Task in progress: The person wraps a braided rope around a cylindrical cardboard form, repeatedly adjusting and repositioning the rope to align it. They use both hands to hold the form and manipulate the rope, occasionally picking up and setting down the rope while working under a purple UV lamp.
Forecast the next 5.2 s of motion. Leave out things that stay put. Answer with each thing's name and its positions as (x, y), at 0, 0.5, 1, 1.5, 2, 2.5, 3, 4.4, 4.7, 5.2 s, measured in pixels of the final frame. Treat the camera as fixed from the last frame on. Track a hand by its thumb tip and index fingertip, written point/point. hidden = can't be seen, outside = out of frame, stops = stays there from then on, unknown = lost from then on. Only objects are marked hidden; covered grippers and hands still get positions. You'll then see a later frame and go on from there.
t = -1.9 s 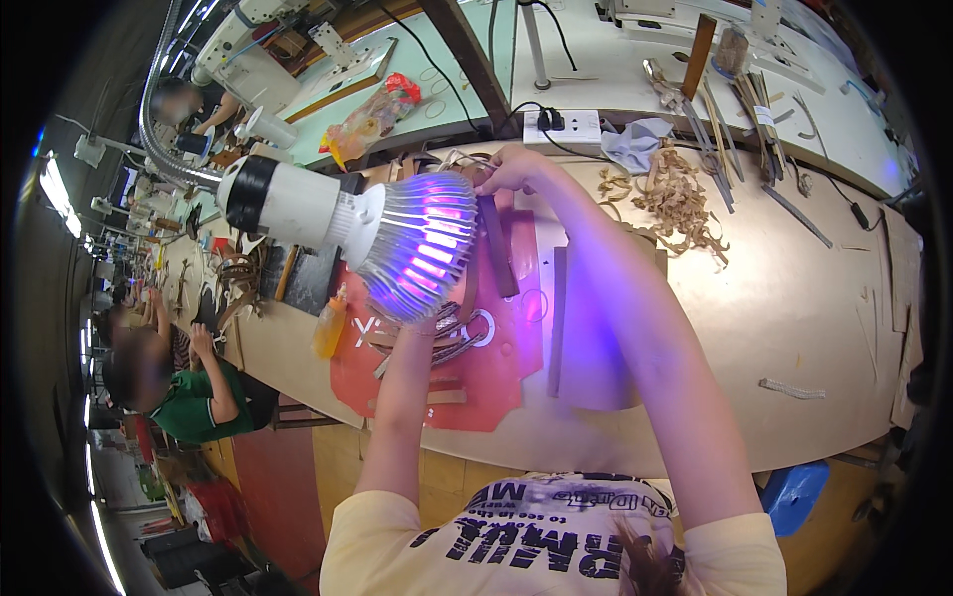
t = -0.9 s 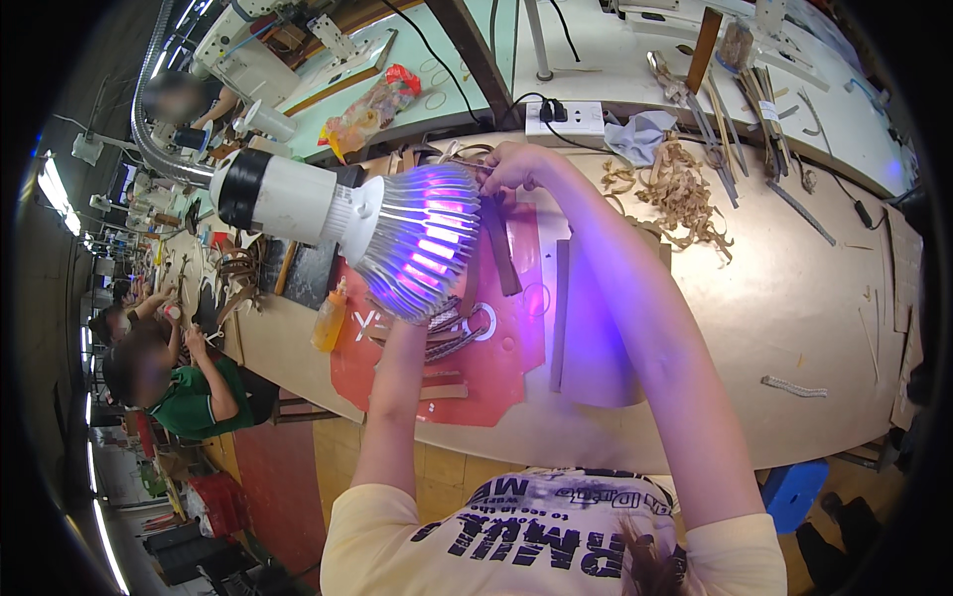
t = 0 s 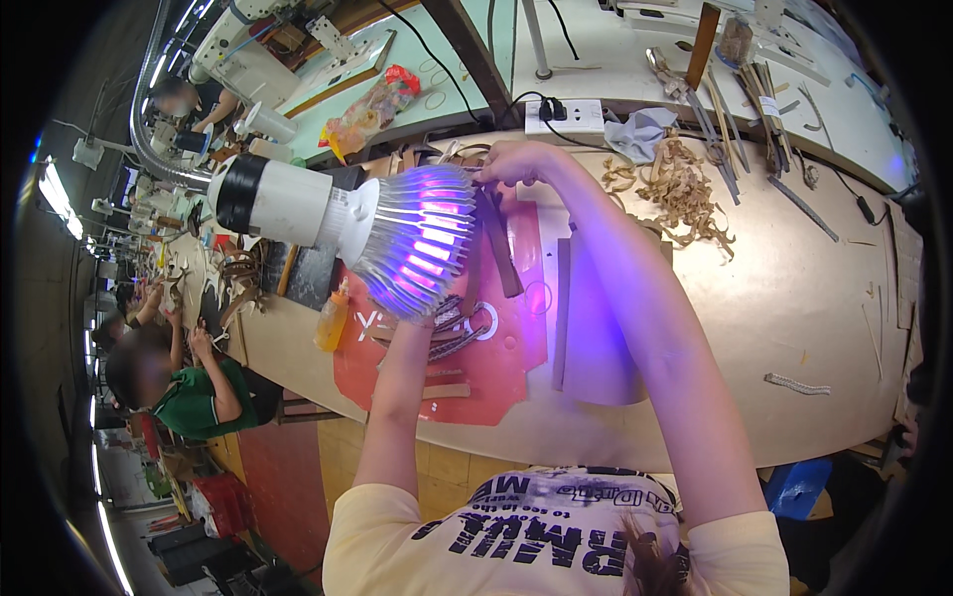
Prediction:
brown leather strip: hidden hidden hidden hidden (598, 464) (636, 344) (613, 304) hidden hidden hidden
metallic braided strip: hidden hidden hidden hidden hidden (684, 343) (687, 266) hidden hidden hidden
left hand: (468, 190)/(465, 182) (467, 193)/(465, 184) (468, 192)/(467, 183) (452, 262)/(456, 250) (499, 425)/(482, 437) (564, 296)/(550, 274) (546, 292)/(542, 272) (572, 290)/(566, 267) stops
right hand: (470, 183)/(493, 189) (469, 186)/(490, 191) (475, 186)/(489, 185) (476, 181)/(478, 174) (481, 156)/(484, 139) (667, 357)/(661, 346) (687, 288)/(705, 270) (592, 275)/(594, 270) (602, 290)/(595, 266) (599, 281)/(598, 271)

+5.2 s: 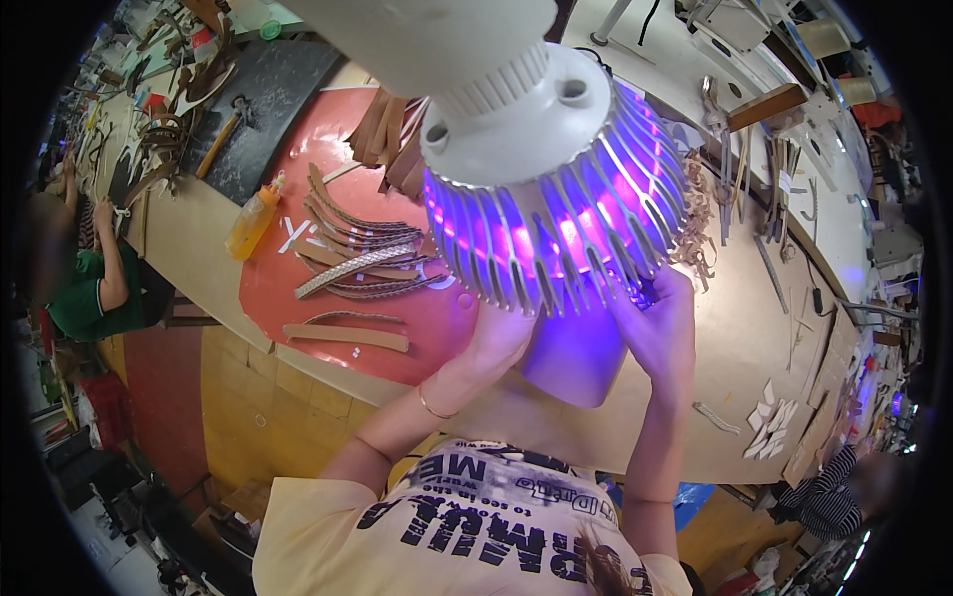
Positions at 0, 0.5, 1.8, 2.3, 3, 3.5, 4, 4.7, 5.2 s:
left hand: (549, 266)/(546, 236) (547, 267)/(543, 237) (554, 255)/(539, 241) (546, 265)/(542, 255) (561, 325)/(597, 287) (555, 328)/(592, 291) (551, 327)/(591, 285) (548, 329)/(598, 284) (547, 326)/(599, 282)
right hand: (603, 273)/(601, 261) (603, 274)/(602, 264) (612, 274)/(626, 269) (612, 277)/(631, 269) (632, 281)/(642, 290) (629, 289)/(634, 304) (619, 295)/(634, 326) (634, 311)/(629, 335) (622, 303)/(617, 328)

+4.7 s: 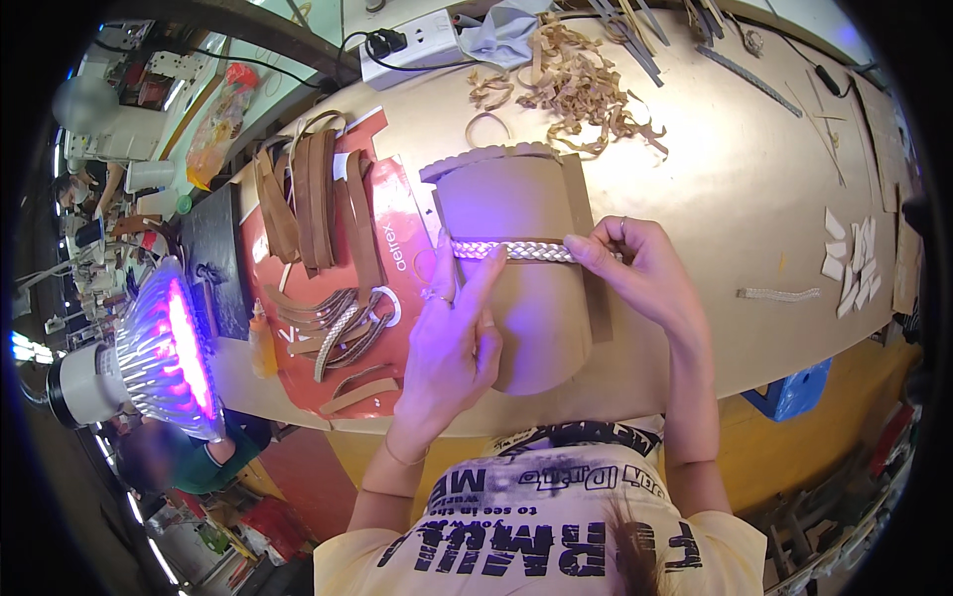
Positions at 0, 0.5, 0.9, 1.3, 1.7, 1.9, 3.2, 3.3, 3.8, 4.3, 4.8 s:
brown leather strip: (518, 241) (514, 243) (477, 262) (498, 254) (508, 252) (505, 256) (507, 250) (506, 252) (505, 253) (511, 253) (526, 259)
metallic braided strip: (518, 252) (517, 251) (482, 257) (505, 255) (515, 253) (491, 246) (512, 256) (510, 257) (510, 259) (506, 262) (516, 268)
left hand: (481, 319)/(495, 250) (477, 317)/(491, 248) (476, 329)/(473, 279) (525, 326)/(529, 274) (526, 326)/(535, 269) (526, 319)/(536, 264) (540, 341)/(526, 275) (540, 342)/(526, 277) (538, 346)/(525, 277) (530, 342)/(524, 263) (519, 341)/(522, 274)
right hand: (568, 244)/(590, 268) (555, 241)/(578, 264) (505, 244)/(552, 263) (531, 241)/(575, 270) (533, 238)/(580, 273) (492, 231)/(544, 259) (558, 258)/(579, 279) (556, 261)/(576, 278) (556, 265)/(574, 276) (560, 268)/(574, 283) (574, 271)/(578, 282)

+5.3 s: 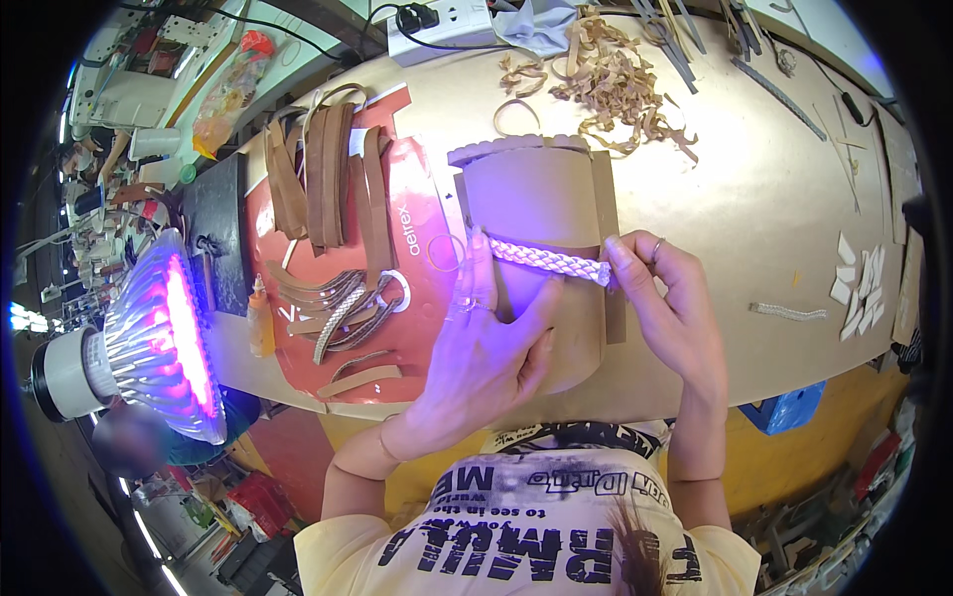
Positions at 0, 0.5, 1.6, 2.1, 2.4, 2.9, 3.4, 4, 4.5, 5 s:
brown leather strip: (551, 252) (533, 257) (532, 262) (532, 264) (531, 263) (529, 268) (529, 263) (533, 259) (518, 246) hidden
metallic braided strip: (542, 259) (529, 261) (533, 268) (533, 271) (533, 272) (529, 275) (529, 272) (534, 255) (515, 240) hidden
left hand: (536, 332)/(555, 278) (535, 343)/(539, 284) (553, 347)/(559, 289) (552, 353)/(561, 288) (555, 356)/(559, 288) (557, 361)/(556, 291) (574, 351)/(560, 275) (537, 308)/(492, 231) (481, 272)/(469, 256) (311, 272)/(311, 262)
right hand: (610, 249)/(604, 275) (588, 275)/(595, 299) (588, 280)/(594, 299) (586, 283)/(590, 301) (585, 284)/(587, 298) (580, 287)/(585, 304) (605, 288)/(605, 275) (579, 296)/(579, 252) (672, 247)/(674, 210) (719, 257)/(720, 238)

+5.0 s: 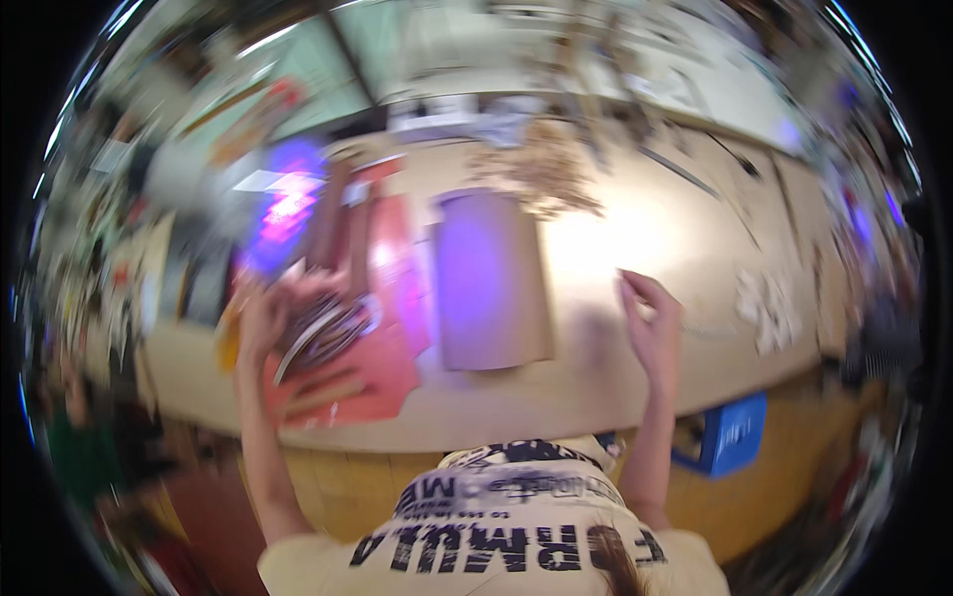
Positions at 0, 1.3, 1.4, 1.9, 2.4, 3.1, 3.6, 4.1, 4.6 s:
metallic braided strip: (679, 171) (615, 205) (597, 240) (443, 261) (423, 262) (400, 179) (453, 180) (480, 252) (497, 230)
left hand: (283, 301)/(285, 293) (478, 305)/(474, 262) (511, 304)/(497, 249) (426, 274)/(421, 253) (389, 253)/(374, 232) (361, 246)/(357, 220) (450, 283)/(431, 230) (372, 206)/(373, 200) (368, 194)/(362, 189)
right hand: (625, 284)/(625, 273) (628, 215)/(621, 197) (591, 247)/(580, 230) (498, 268)/(475, 227) (440, 272)/(420, 249) (407, 182)/(403, 161) (464, 180)/(499, 112) (497, 245)/(502, 259) (515, 237)/(506, 261)

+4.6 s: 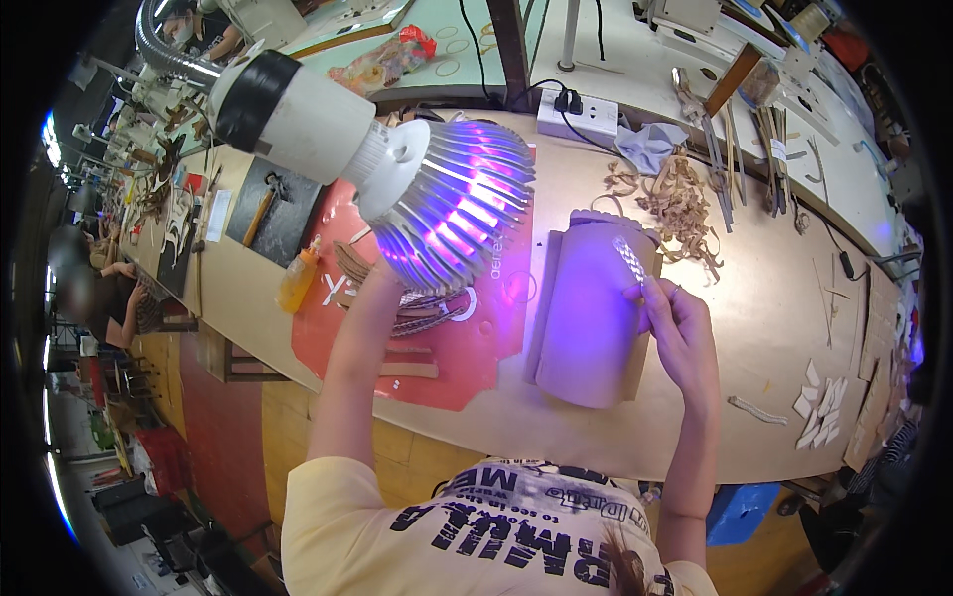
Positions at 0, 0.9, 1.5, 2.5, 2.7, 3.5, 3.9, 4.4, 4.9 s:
metallic braided strip: (636, 270) (632, 267) (635, 262) (618, 394) (682, 323) (592, 283) stops
brown leather strip: hidden hidden hidden (594, 397) (639, 317) (593, 291) stops
left hand: (491, 174)/(485, 167) (493, 175)/(496, 159) (495, 171)/(497, 161) (569, 346)/(565, 337) (595, 293)/(592, 288) (566, 291)/(550, 253) (561, 298)/(550, 261) (558, 295)/(546, 258) (565, 288)/(548, 250)
right hand: (647, 280)/(626, 298) (640, 283)/(628, 298) (645, 280)/(633, 295) (637, 404)/(623, 426) (689, 342)/(679, 363) (613, 288)/(611, 292) stops

